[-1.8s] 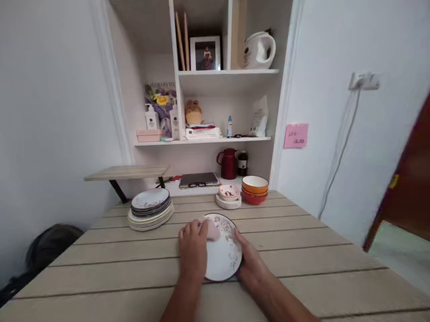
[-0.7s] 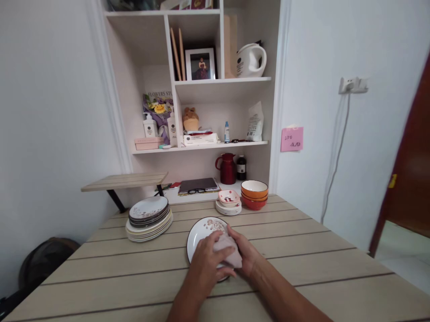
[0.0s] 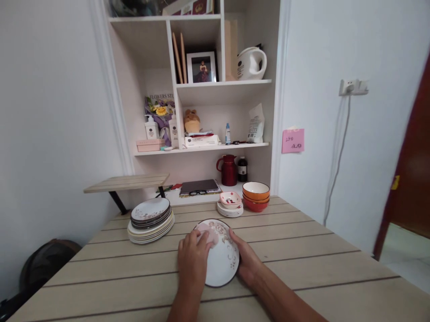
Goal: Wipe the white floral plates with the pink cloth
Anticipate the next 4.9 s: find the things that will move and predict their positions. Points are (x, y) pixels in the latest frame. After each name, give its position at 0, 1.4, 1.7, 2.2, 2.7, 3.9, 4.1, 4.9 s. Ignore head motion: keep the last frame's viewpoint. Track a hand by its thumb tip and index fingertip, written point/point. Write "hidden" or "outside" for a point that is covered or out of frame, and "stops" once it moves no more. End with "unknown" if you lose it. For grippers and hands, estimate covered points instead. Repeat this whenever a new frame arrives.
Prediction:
pink cloth: (209, 235) (219, 240) (210, 238) (229, 250) (219, 243) (231, 253) (221, 241) (230, 255)
left hand: (206, 244)/(208, 234) (213, 250)/(219, 237) (205, 249)/(210, 237) (222, 257)/(231, 245) (213, 250)/(220, 240) (225, 256)/(235, 246) (213, 247)/(220, 235) (227, 255)/(235, 247)

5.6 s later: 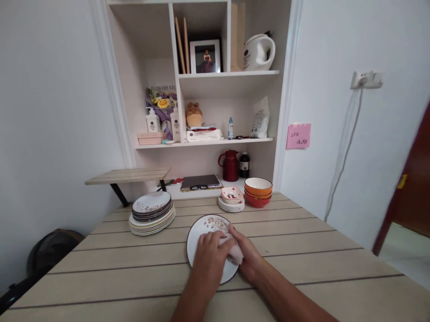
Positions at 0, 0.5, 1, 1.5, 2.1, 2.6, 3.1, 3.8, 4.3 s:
white floral plate: (213, 249) (221, 236) (214, 246) (223, 235) (220, 236) (228, 230) (229, 231) (214, 251) (221, 238)
pink cloth: (232, 250) (218, 236) (224, 237) (216, 234) (220, 235) (222, 238) (234, 242) (215, 233) (229, 241)
left hand: (227, 250)/(237, 242) (210, 241)/(218, 232) (214, 241)/(221, 230) (206, 240)/(213, 229) (212, 241)/(217, 229) (207, 240)/(217, 225) (218, 250)/(227, 227) (210, 238)/(212, 228) (224, 249)/(229, 244)
right hand: (228, 224)/(215, 233) (236, 221)/(224, 220) (228, 224)/(215, 228) (237, 222)/(225, 221) (235, 221)/(223, 222) (242, 219)/(232, 218) (243, 220)/(231, 219) (226, 227)/(214, 232) (235, 221)/(221, 225)

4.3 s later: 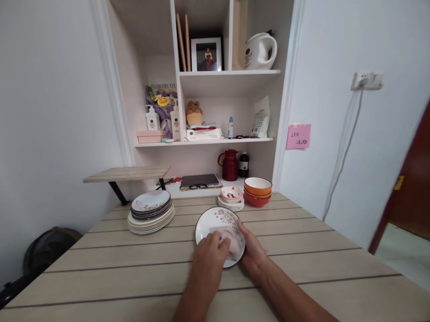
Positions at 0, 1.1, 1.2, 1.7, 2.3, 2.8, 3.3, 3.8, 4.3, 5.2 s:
white floral plate: (220, 237) (213, 246) (214, 245) (220, 238) (218, 238) (218, 241) (222, 235) (210, 252) (220, 237) (219, 237)
pink cloth: (228, 241) (215, 232) (209, 231) (228, 241) (218, 234) (217, 234) (219, 236) (221, 238) (230, 244) (228, 241)
left hand: (223, 249)/(228, 243) (210, 239)/(213, 229) (204, 237)/(205, 227) (219, 248)/(227, 239) (205, 235)/(204, 221) (218, 240)/(216, 224) (212, 244)/(220, 234) (215, 242)/(222, 228) (223, 252)/(231, 244) (220, 251)/(229, 240)
right hand: (235, 220)/(220, 225) (227, 225)/(213, 229) (228, 224)/(215, 228) (235, 219)/(220, 223) (233, 220)/(218, 224) (232, 220)/(218, 223) (236, 218)/(223, 220) (225, 224)/(211, 230) (236, 219)/(221, 222) (236, 218)/(219, 223)

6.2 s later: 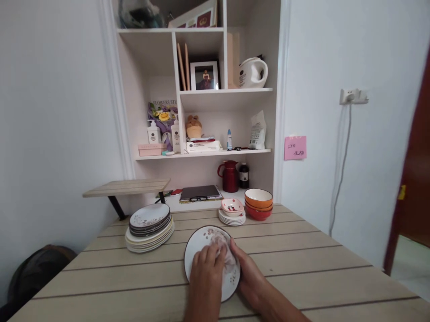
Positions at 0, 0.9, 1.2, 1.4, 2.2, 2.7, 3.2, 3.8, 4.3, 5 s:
white floral plate: (212, 264) (212, 267) (219, 256) (221, 252) (224, 252) (216, 262) (218, 261) (221, 255) (212, 272) (212, 269)
pink cloth: (224, 252) (219, 247) (212, 249) (227, 262) (228, 264) (206, 246) (226, 260) (225, 256) (215, 249) (222, 255)
left hand: (218, 264)/(227, 249) (215, 257)/(219, 242) (205, 257)/(212, 242) (221, 268)/(231, 256) (224, 274)/(232, 260) (199, 256)/(208, 240) (218, 270)/(228, 257) (219, 264)/(227, 251) (209, 256)/(215, 242) (216, 260)/(225, 246)
right hand: (229, 239)/(213, 243) (228, 239)/(211, 243) (235, 236)/(219, 237) (238, 234)/(221, 236) (239, 234)/(223, 236) (230, 239)/(217, 242) (232, 238)/(217, 243) (237, 235)/(222, 238) (226, 243)/(210, 247) (228, 241)/(212, 246)

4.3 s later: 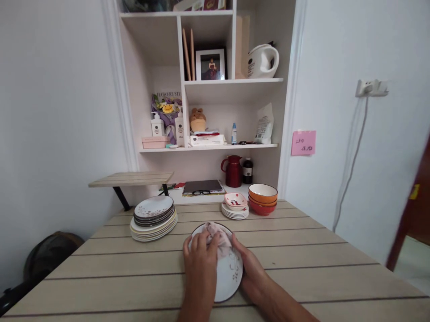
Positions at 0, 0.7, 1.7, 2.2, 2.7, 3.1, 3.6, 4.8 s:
white floral plate: (215, 262) (216, 259) (217, 257) (222, 247) (223, 248) (225, 245) (224, 243) (229, 240)
pink cloth: (218, 241) (225, 246) (215, 238) (235, 249) (217, 244) (226, 256) hidden (239, 253)
left hand: (212, 246)/(219, 234) (219, 251)/(228, 238) (211, 247)/(216, 231) (225, 259)/(237, 245) (206, 251)/(216, 238) (217, 260)/(228, 252) unknown
right hand: (229, 235)/(214, 239) (231, 233)/(215, 237) (233, 234)/(216, 236) (241, 227)/(222, 231) (239, 230)/(224, 230) (240, 229)/(226, 232) (238, 229)/(225, 230) (241, 230)/(230, 233)

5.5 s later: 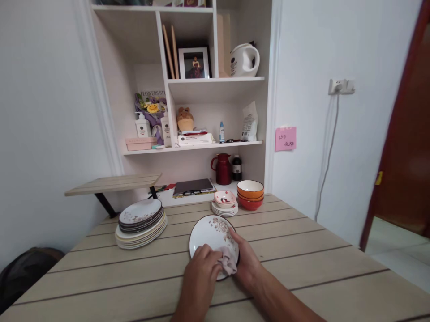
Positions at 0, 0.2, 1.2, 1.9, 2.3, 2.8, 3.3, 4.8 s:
white floral plate: (214, 247) (210, 252) (203, 265) (210, 252) (209, 253) (207, 259) (217, 240) (204, 262)
pink cloth: (227, 260) (225, 256) (208, 243) (224, 257) (222, 257) (220, 254) (210, 247) (210, 243)
left hand: (216, 265)/(224, 257) (213, 262)/(221, 254) (202, 250)/(205, 240) (215, 265)/(224, 260) (216, 267)/(222, 252) (213, 259)/(221, 250) (201, 257)/(209, 246) (200, 253)/(207, 243)
right hand: (227, 229)/(213, 233) (225, 230)/(209, 236) (217, 235)/(204, 241) (227, 227)/(209, 235) (226, 228)/(208, 236) (221, 233)/(205, 241) (233, 224)/(219, 224) (219, 233)/(204, 239)

